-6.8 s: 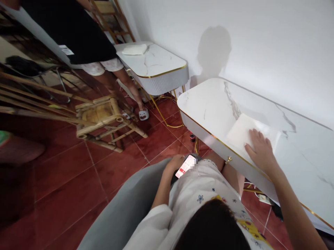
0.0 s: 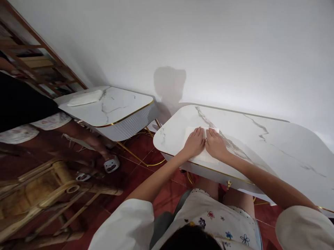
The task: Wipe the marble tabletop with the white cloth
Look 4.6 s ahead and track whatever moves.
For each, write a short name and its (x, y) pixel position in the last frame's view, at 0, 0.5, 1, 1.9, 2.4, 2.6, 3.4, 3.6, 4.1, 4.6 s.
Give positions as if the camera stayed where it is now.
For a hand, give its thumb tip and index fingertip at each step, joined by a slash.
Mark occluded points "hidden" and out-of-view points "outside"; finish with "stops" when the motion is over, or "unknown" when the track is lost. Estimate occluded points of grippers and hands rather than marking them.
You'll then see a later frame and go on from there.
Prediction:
white folded cloth: (202, 144) (196, 116) (188, 110) (184, 145) (198, 117) (199, 112) (198, 129) (196, 146) (214, 140) (216, 115)
left hand: (204, 139)/(202, 130) (194, 111)/(197, 107) (187, 107)/(190, 103) (184, 139)/(185, 131) (196, 112)/(199, 108) (198, 107)/(200, 104) (198, 126)/(200, 119) (196, 145)/(200, 132) (215, 137)/(216, 129) (216, 111)/(218, 108)
right hand: (205, 140)/(204, 130) (196, 112)/(198, 108) (188, 107)/(192, 103) (185, 140)/(188, 131) (199, 112)/(200, 109) (201, 108)/(202, 105) (200, 126)/(202, 119) (200, 144)/(200, 134) (218, 138)/(217, 129) (219, 112)/(218, 108)

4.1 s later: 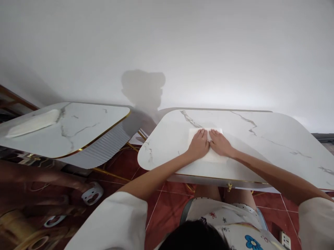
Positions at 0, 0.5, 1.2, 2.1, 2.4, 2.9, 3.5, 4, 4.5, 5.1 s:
white folded cloth: (207, 144) (206, 116) (209, 125) (229, 137) (223, 120) (221, 114) (231, 148) (254, 150) (240, 118) (240, 115)
left hand: (207, 141)/(208, 131) (205, 112)/(206, 108) (209, 123)/(210, 116) (230, 132)/(229, 125) (223, 115)/(225, 111) (223, 111)/(224, 108) (233, 146)/(231, 135) (258, 144)/(252, 134) (240, 113)/(241, 109) (242, 111)/(241, 108)
right hand: (211, 141)/(209, 131) (208, 112)/(207, 108) (212, 122)/(211, 116) (233, 133)/(229, 126) (226, 115)/(225, 112) (226, 111)/(224, 108) (236, 144)/(232, 134) (262, 144)/(256, 136) (244, 114)/(243, 110) (244, 112)/(242, 108)

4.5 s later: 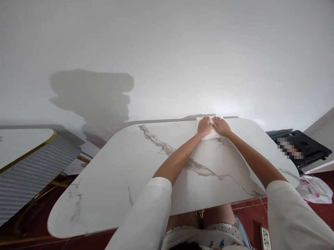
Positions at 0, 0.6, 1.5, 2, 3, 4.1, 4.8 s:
white folded cloth: (210, 128) (210, 125) (245, 179) (235, 139) (226, 127) (268, 162) (244, 125)
left hand: (210, 122)/(211, 118) (211, 121)/(210, 117) (245, 175)/(240, 157) (237, 136)/(234, 129) (229, 125)/(227, 120) (274, 156)/(266, 145) (249, 122)/(245, 117)
right hand: (214, 123)/(212, 118) (214, 121)/(212, 117) (249, 172)/(242, 157) (238, 134)/(234, 128) (230, 125)/(227, 120) (271, 154)/(264, 144) (249, 121)/(245, 117)

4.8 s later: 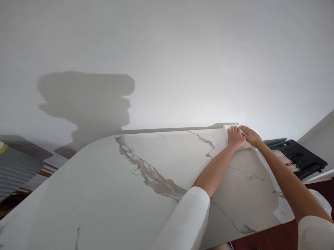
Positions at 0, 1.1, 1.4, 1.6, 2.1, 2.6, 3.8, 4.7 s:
white folded cloth: (237, 136) (172, 140) (131, 144) (114, 144) (84, 163) outside (122, 143) (95, 191)
left hand: (243, 133)/(239, 127) (170, 139)/(172, 131) (127, 140)/(133, 133) (109, 141)/(117, 132) (79, 162)/(92, 148) outside/(32, 215) (116, 139)/(123, 132) (87, 189)/(100, 169)
right hand: (242, 132)/(238, 127) (172, 140)/(175, 130) (129, 143)/(135, 133) (110, 143)/(119, 133) (72, 166)/(89, 149) outside/(30, 219) (120, 139)/(126, 132) (89, 192)/(101, 171)

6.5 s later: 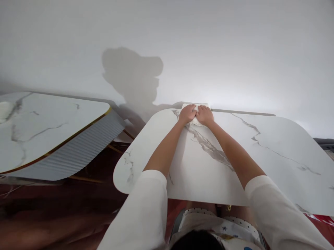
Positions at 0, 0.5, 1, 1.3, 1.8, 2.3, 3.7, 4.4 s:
white folded cloth: (195, 114) (195, 130) (200, 173) (211, 156) (208, 119) (208, 114) (232, 147) (224, 117)
left hand: (195, 110)/(197, 107) (194, 128)/(196, 121) (200, 171)/(198, 153) (212, 153)/(210, 140) (207, 116)/(207, 110) (208, 110)/(209, 110) (234, 145)/(233, 133) (225, 113)/(226, 113)
right hand: (197, 112)/(198, 107) (196, 129)/(198, 121) (205, 175)/(202, 157) (216, 155)/(214, 141) (211, 117)/(210, 111) (211, 111)/(210, 109) (237, 145)/(235, 134) (228, 114)/(225, 109)

